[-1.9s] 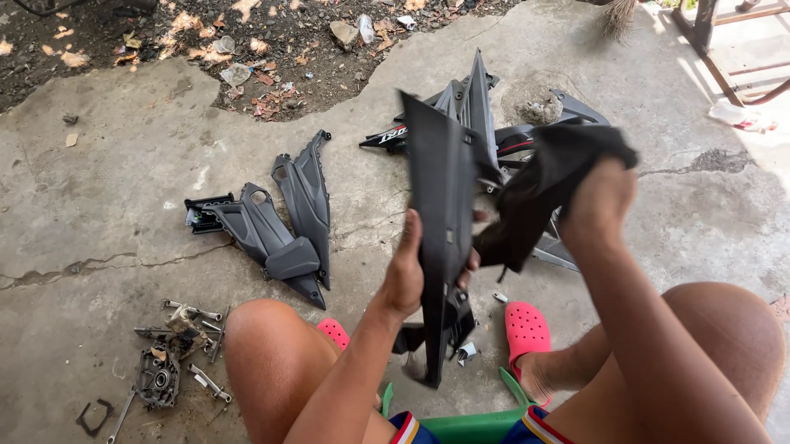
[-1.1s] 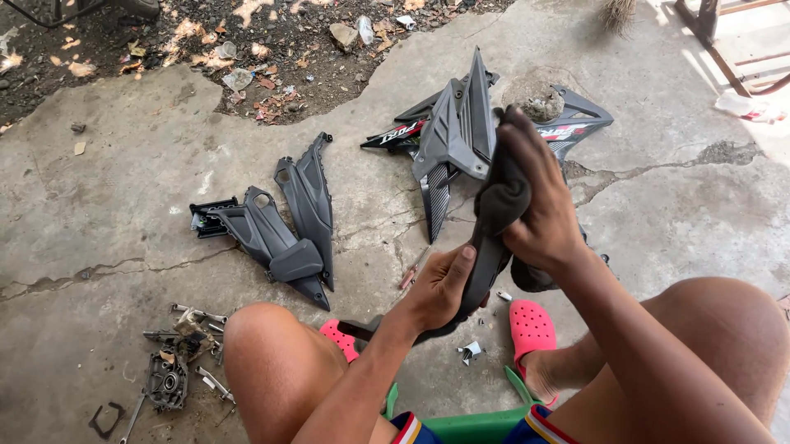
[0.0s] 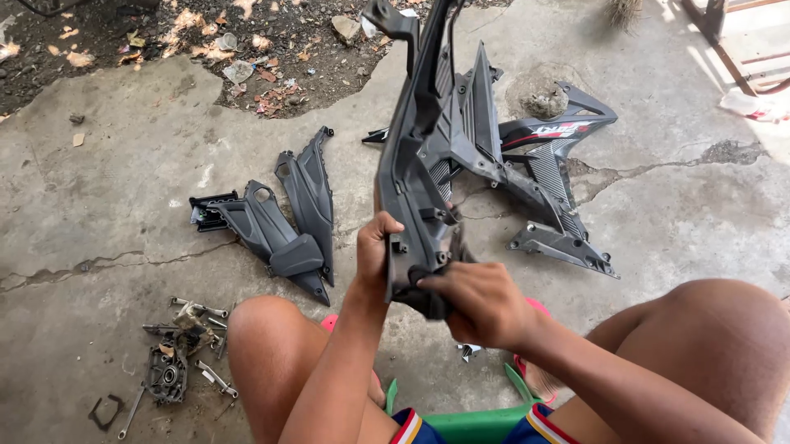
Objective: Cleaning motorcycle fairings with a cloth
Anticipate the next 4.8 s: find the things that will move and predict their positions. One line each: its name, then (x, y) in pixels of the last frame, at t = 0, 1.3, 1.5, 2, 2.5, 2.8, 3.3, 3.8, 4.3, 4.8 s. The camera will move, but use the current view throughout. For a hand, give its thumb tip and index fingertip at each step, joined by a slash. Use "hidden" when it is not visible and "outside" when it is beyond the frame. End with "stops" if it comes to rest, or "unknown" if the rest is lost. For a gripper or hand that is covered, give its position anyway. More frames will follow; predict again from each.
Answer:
long black plastic fairing: (413, 130) (487, 149) (483, 160) (474, 135) (465, 133) (461, 126) (467, 136) (430, 126) (367, 128) (334, 142)
black cloth: (434, 291) (463, 261) (511, 236) (438, 297) (434, 292) (429, 286) (450, 240) (455, 237) (415, 269) (429, 300)
left hand: (416, 223)/(421, 219) (443, 252)/(446, 191) (446, 256)/(438, 177) (424, 245)/(431, 170) (416, 249)/(426, 174) (421, 251)/(411, 182) (430, 248)/(413, 171) (411, 206)/(423, 181) (398, 213)/(358, 166) (380, 197)/(341, 178)
right hand: (452, 296)/(424, 287) (465, 249)/(452, 236) (529, 188)/(525, 159) (428, 305)/(428, 231) (440, 278)/(427, 271) (423, 279)/(439, 253) (438, 252)/(433, 235) (475, 211)/(464, 207) (401, 303)/(406, 247) (405, 293)/(428, 290)

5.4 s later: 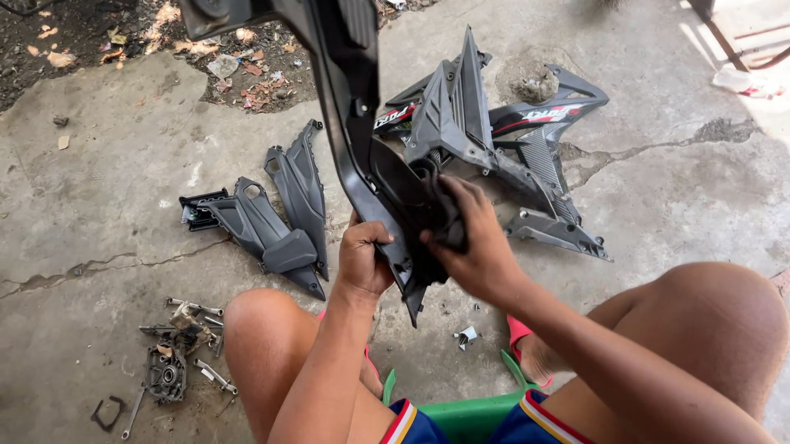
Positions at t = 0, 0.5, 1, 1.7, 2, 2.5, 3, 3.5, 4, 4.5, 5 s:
long black plastic fairing: (355, 130) (361, 129) (403, 134) (383, 158) (393, 182) (394, 178) (426, 222) (455, 230) (433, 222) (453, 215) (465, 232)
black cloth: (438, 216) (450, 240) (417, 225) (425, 228) (443, 247) (430, 189) (441, 204) (477, 223) (468, 246) (522, 136) (524, 144)
left hand: (390, 244)/(383, 198) (390, 246)/(408, 174) (387, 187)/(392, 167) (396, 201)/(395, 180) (403, 192)/(412, 188) (397, 182)/(405, 167) (416, 194)/(447, 170) (447, 198)/(463, 179) (407, 189)/(420, 168) (440, 214)/(452, 189) (456, 227)/(470, 205)
right hand: (421, 237)/(444, 176) (428, 254)/(460, 222) (414, 267)/(410, 208) (437, 234)/(426, 219) (444, 224)/(435, 214) (419, 254)/(410, 215) (440, 205)/(433, 173) (465, 183)/(440, 140) (446, 210)/(433, 188) (546, 112)/(558, 66) (505, 133)/(521, 133)

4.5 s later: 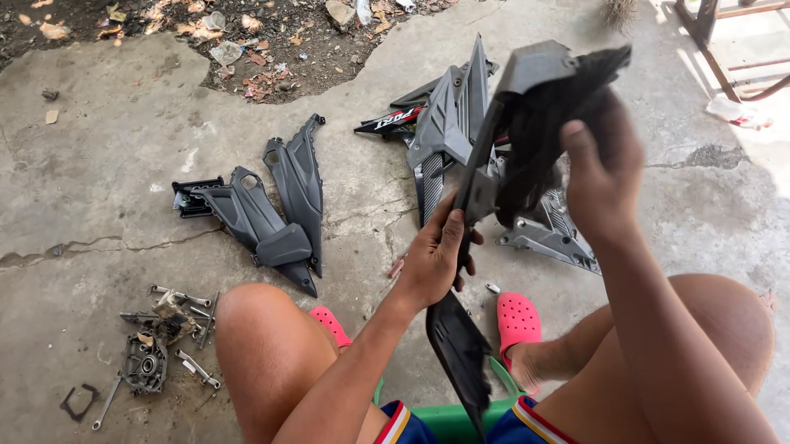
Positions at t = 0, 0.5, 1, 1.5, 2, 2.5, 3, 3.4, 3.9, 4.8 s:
long black plastic fairing: (467, 216) (477, 233) (458, 235) (441, 204) (448, 199) (450, 210) (441, 208) (442, 229) (446, 239) (463, 237)
black cloth: (543, 142) (540, 151) (530, 185) (492, 175) (511, 191) (484, 200) (490, 193) (487, 206) (461, 185) (498, 172)
left hand: (455, 213)/(467, 189) (470, 227)/(482, 207) (447, 211)/(464, 192) (433, 199)/(429, 168) (448, 208)/(436, 174) (444, 213)/(437, 180) (435, 203)/(437, 175) (421, 207)/(429, 188) (428, 195)/(470, 224) (451, 218)/(473, 221)
right hand: (569, 120)/(585, 76) (522, 138)/(538, 140) (545, 132)/(546, 124) (461, 233)/(471, 186) (479, 200)/(493, 197) (486, 204)/(459, 181) (497, 190)/(477, 185) (490, 164)/(482, 178) (463, 206)/(460, 170) (484, 186)/(478, 168)

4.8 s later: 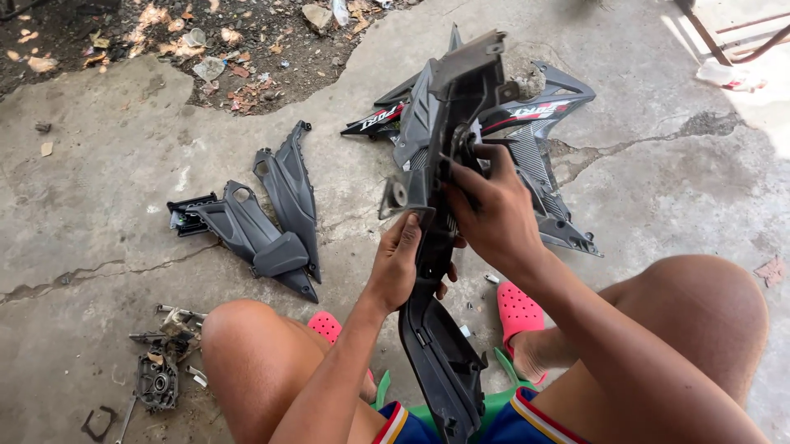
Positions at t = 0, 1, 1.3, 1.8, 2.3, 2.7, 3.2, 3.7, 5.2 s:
long black plastic fairing: (434, 234) (448, 237) (457, 239) (440, 232) (440, 240) (454, 239) (463, 240) (464, 235) (401, 190)
black cloth: (462, 166) (471, 183) (484, 191) (514, 167) (486, 137) (514, 164) (519, 180) (530, 172) (474, 187)
left hand: (419, 217)/(444, 218) (429, 223)/(460, 222) (436, 229)/(468, 223) (425, 217)/(440, 203) (425, 221)/(451, 223) (442, 231)/(462, 210) (449, 238)/(467, 218) (447, 234)/(470, 220) (388, 206)/(358, 178)
right hand: (450, 182)/(442, 164) (450, 181)/(453, 150) (470, 158)/(471, 165) (529, 107)/(521, 143) (472, 155)/(468, 123) (526, 98)/(554, 89) (535, 123)/(535, 99) (552, 103)/(543, 90) (455, 171)/(483, 162)

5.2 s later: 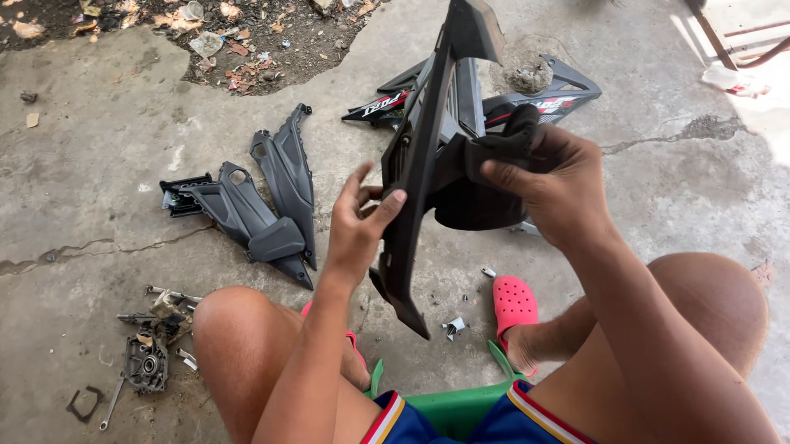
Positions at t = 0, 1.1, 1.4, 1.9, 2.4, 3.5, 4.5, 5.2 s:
long black plastic fairing: (413, 179) (412, 202) (419, 199) (443, 196) (470, 234) (399, 230) (408, 198) (416, 180)
black cloth: (491, 179) (435, 177) (438, 162) (485, 123) (505, 111) (496, 168) (559, 95) (426, 186)
left hand: (399, 194)/(368, 164) (389, 189)/(404, 160) (398, 176)/(403, 142) (466, 232)/(438, 157) (452, 280)/(467, 217) unknown
right hand: (472, 162)/(502, 154) (407, 240)/(402, 196) (407, 221)/(417, 172) (455, 165)/(463, 113) (520, 94)/(518, 52) (484, 138)/(514, 116) (604, 46)/(593, 56) (418, 211)/(421, 199)

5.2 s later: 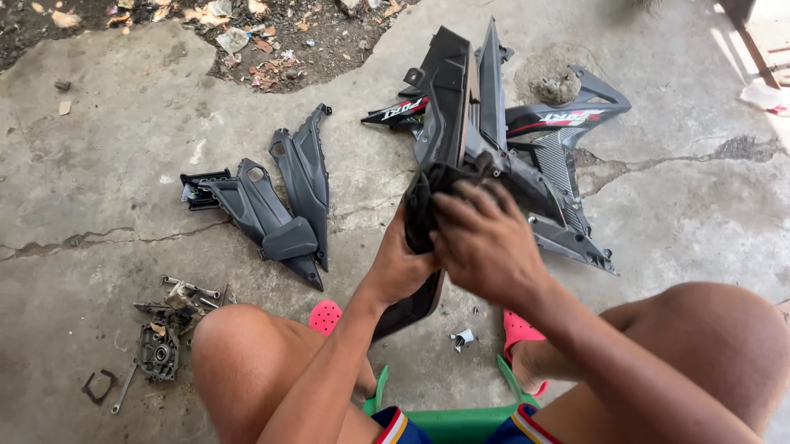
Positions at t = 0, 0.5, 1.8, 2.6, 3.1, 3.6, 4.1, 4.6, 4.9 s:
long black plastic fairing: (432, 191) (433, 204) (438, 219) (432, 206) (434, 210) (414, 202) (438, 214) (407, 195) (396, 196)
black cloth: (442, 200) (442, 185) (448, 195) (435, 216) (493, 170) (450, 224) (468, 219) (462, 186) (440, 187)
left hand: (462, 250)/(444, 192) (462, 259)/(443, 188) (420, 224)/(430, 207) (429, 243)/(436, 201) (429, 228)/(424, 210) (400, 200)/(418, 187) (428, 210)/(447, 206) (418, 206)/(415, 201) (437, 219)/(412, 194)
right hand: (432, 225)/(436, 213) (460, 181)/(450, 174) (449, 222)/(439, 207) (435, 213)/(452, 213) (503, 128)/(496, 126) (427, 225)/(427, 216) (444, 174)/(460, 171) (462, 192)/(462, 162) (430, 231)/(445, 209)

